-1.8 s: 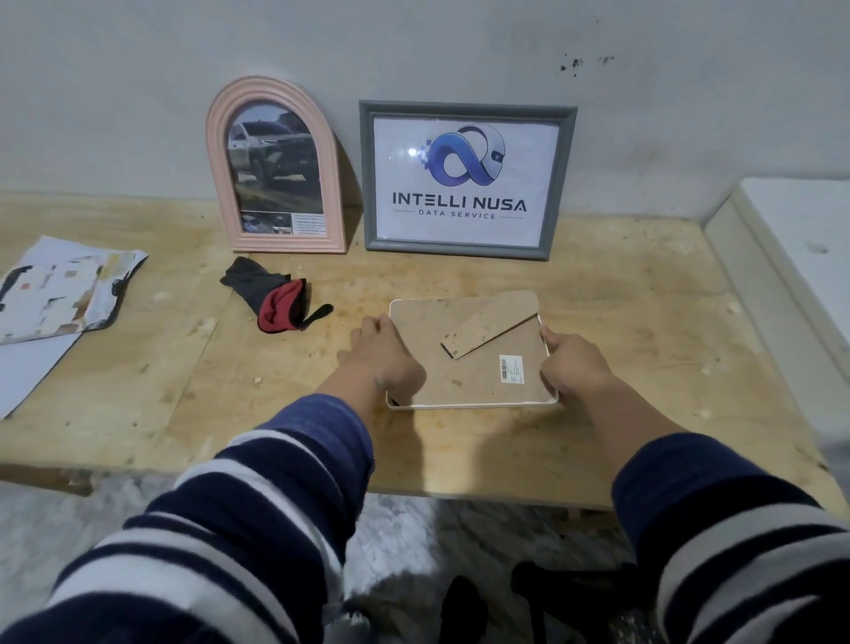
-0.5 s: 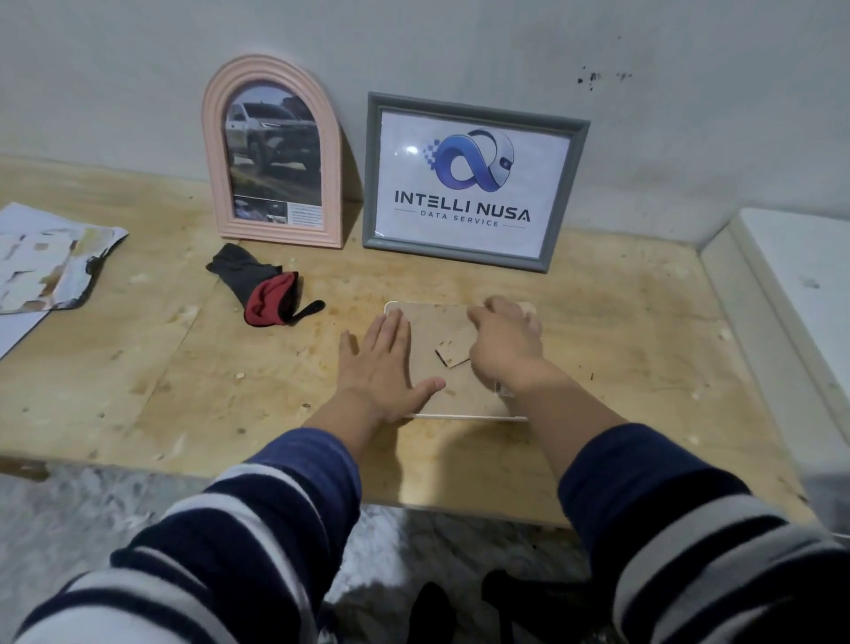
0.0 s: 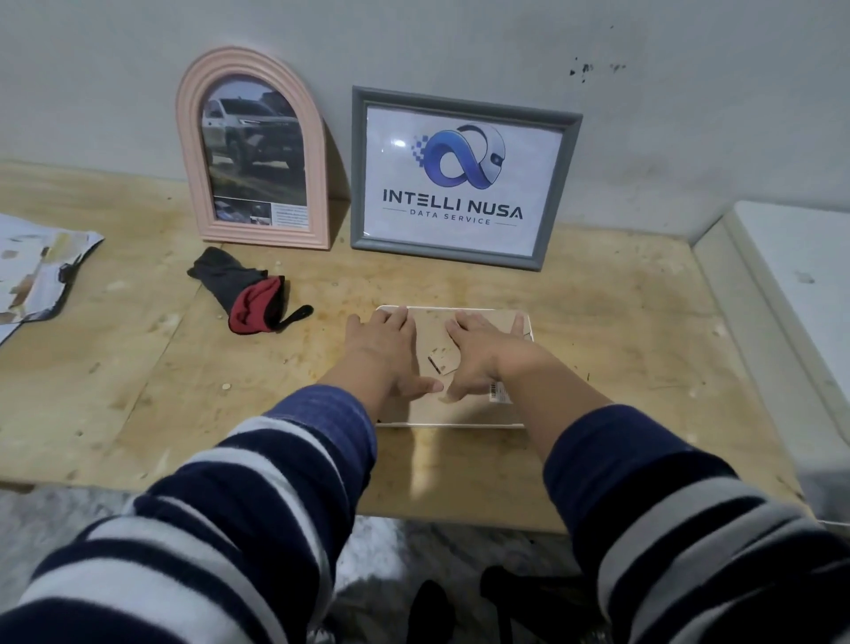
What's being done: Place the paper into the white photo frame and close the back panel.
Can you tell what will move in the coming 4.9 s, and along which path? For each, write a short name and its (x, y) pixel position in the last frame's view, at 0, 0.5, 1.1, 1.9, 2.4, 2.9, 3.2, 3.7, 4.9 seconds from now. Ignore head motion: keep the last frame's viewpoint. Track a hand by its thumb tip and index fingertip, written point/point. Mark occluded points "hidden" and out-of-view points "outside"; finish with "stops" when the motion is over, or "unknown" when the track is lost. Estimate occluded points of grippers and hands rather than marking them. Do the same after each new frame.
left hand: (442, 381)/(411, 308) (399, 362)/(372, 323) (385, 369)/(373, 341) (373, 337)/(322, 319) (376, 338)/(317, 318) (372, 348)/(332, 313) (465, 353)/(444, 314) (471, 370)/(455, 321) (440, 337)/(445, 323)
right hand: (450, 393)/(453, 317) (444, 356)/(435, 314) (414, 347)/(387, 312) (377, 313)/(383, 310) (389, 317)/(389, 308) (433, 323)/(407, 305) (519, 347)/(533, 316) (503, 369)/(491, 321) (484, 357)/(449, 325)

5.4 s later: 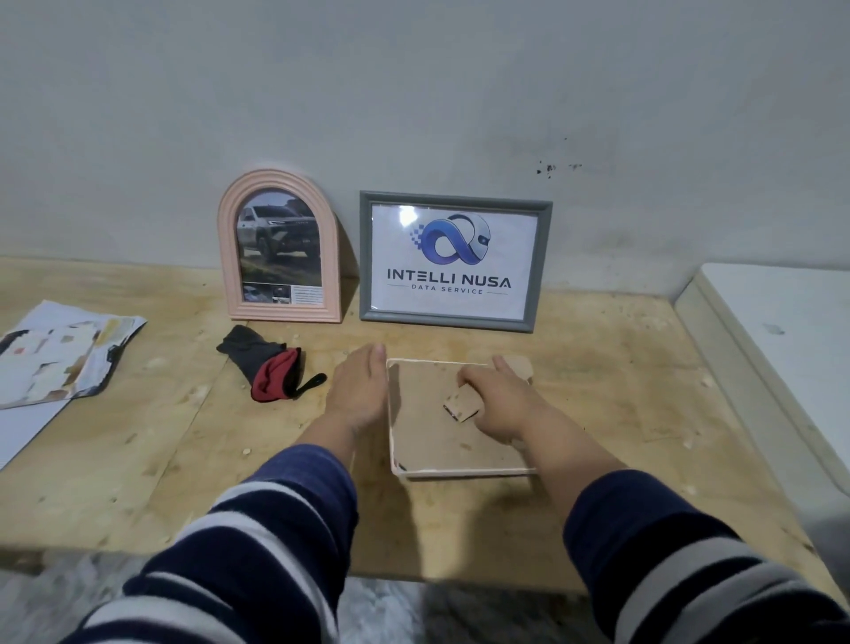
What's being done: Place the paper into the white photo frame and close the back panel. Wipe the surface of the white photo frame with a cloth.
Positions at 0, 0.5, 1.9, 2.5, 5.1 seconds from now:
white photo frame: (460, 416) (466, 368) (158, 387) (277, 407) (276, 414)
red and dark gray cloth: (266, 364) (266, 364) (240, 341) (370, 360) (380, 527)
left hand: (375, 341)/(382, 349) (404, 339)/(427, 361) (84, 406)/(98, 403) (218, 391)/(230, 401) (203, 433)/(239, 432)
right hand: (488, 412)/(459, 392) (480, 372)/(469, 384) (236, 362)/(235, 347) (364, 329)/(361, 317) (369, 484)/(339, 488)

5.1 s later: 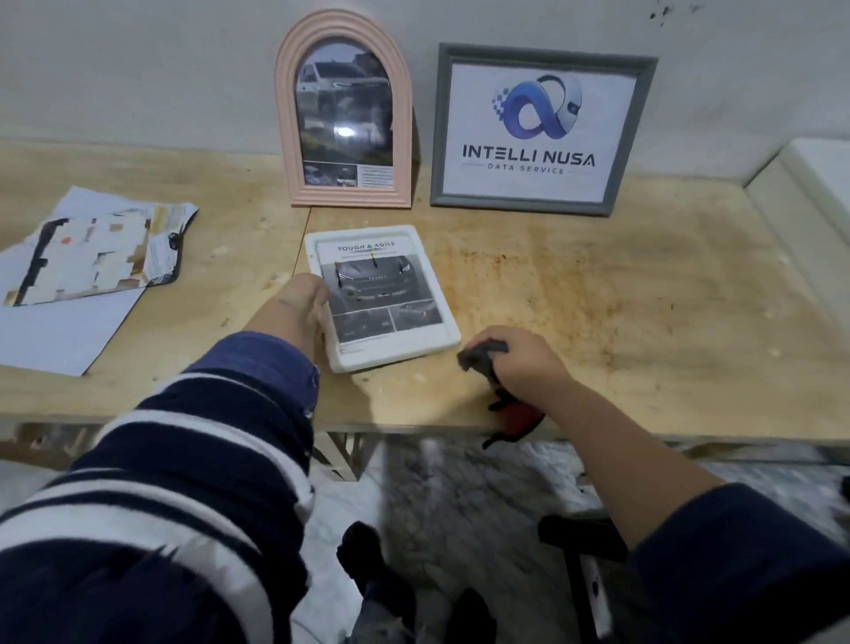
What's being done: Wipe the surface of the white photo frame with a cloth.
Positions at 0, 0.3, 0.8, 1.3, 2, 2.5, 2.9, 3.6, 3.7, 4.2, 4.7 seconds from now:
white photo frame: (379, 295) (397, 298) (410, 305) stops
red and dark gray cloth: (505, 392) (534, 368) (507, 349) (487, 398) (517, 343) (519, 380) (458, 329) (388, 321) (390, 333) (423, 378) (405, 299)
left hand: (311, 313)/(342, 314) (368, 313)/(368, 322) (453, 386)/(351, 321) (450, 385)/(352, 325) (455, 394)/(356, 325) (407, 388)/(357, 296) (423, 379)/(356, 302) (420, 379)/(328, 293) (420, 379)/(327, 294) (421, 386)/(353, 302) (417, 372)/(359, 301)
right hand: (490, 354)/(462, 358) (540, 316)/(525, 304) (508, 304)/(493, 283) (484, 349)/(457, 328) (527, 296)/(510, 281) (515, 338)/(500, 329) (436, 286)/(428, 276) (383, 291)/(346, 289) (384, 302)/(348, 304) (418, 360)/(381, 371) (388, 259)/(371, 252)

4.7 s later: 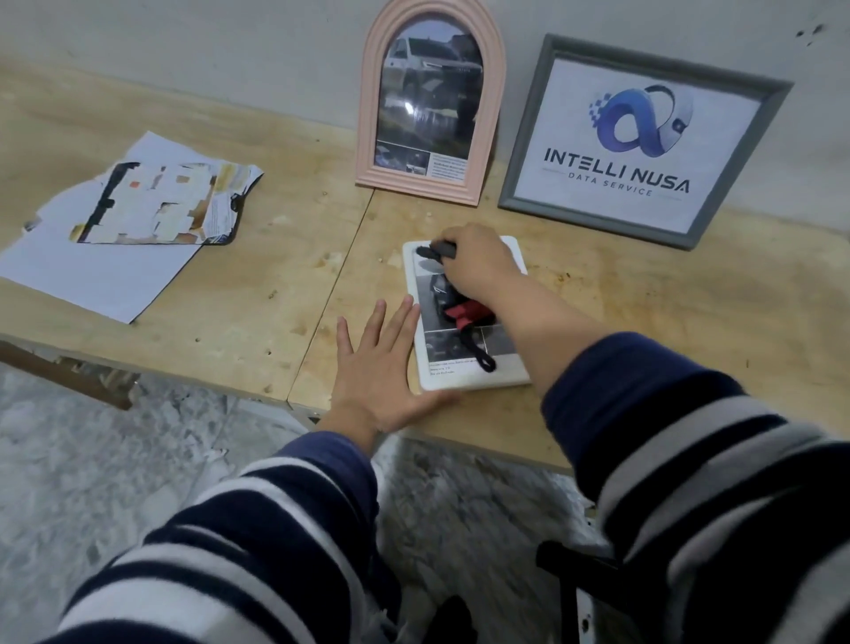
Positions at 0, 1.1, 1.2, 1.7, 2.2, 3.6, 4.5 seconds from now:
red and dark gray cloth: (460, 303) (503, 370) (508, 329) (474, 316) (516, 393) (542, 379) (485, 429)
right hand: (450, 258)/(433, 248) (488, 330)/(453, 330) (493, 285)/(465, 279) (466, 276)/(454, 276) (501, 359)/(462, 347) (526, 345)/(498, 337) (482, 392)/(468, 370)

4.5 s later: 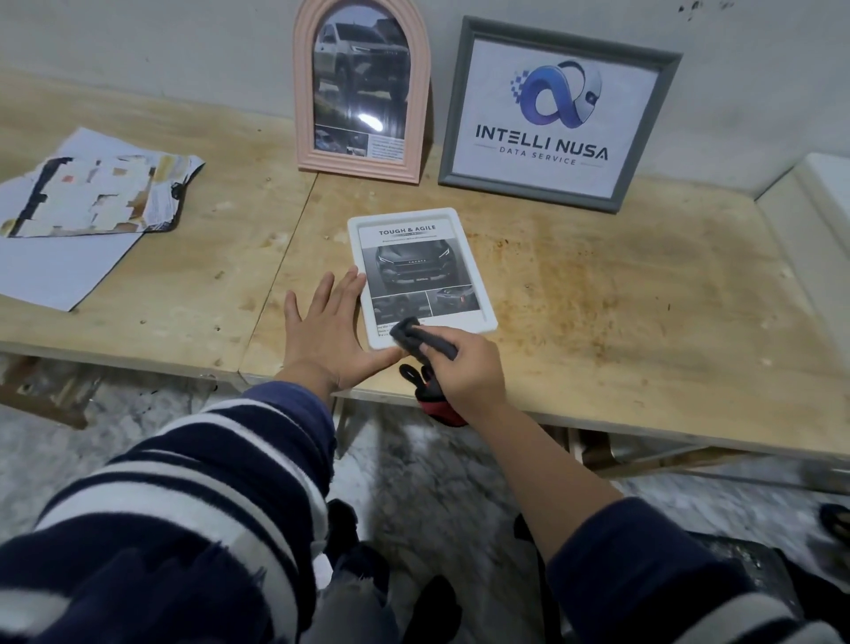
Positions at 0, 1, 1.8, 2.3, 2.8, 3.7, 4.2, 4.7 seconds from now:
white photo frame: (418, 275) (414, 265) (98, 139) (59, 101) (133, 92) (549, 150) (752, 168) (783, 174)
red and dark gray cloth: (429, 378) (488, 339) (259, 201) (226, 152) (209, 153) (209, 153) hidden hidden
left hand: (409, 343)/(364, 269) (353, 263)/(357, 269) outside/(8, 150) outside (43, 122)/(61, 110) (466, 155)/(486, 165) (700, 65)/(730, 145) (730, 107)/(769, 150)
right hand: (427, 348)/(413, 329) (498, 316)/(490, 312) (275, 149)/(283, 168) (248, 172)/(234, 148) (224, 85)/(202, 96) (632, 165)/(625, 166) (819, 215)/(818, 197) (828, 218)/(837, 198)

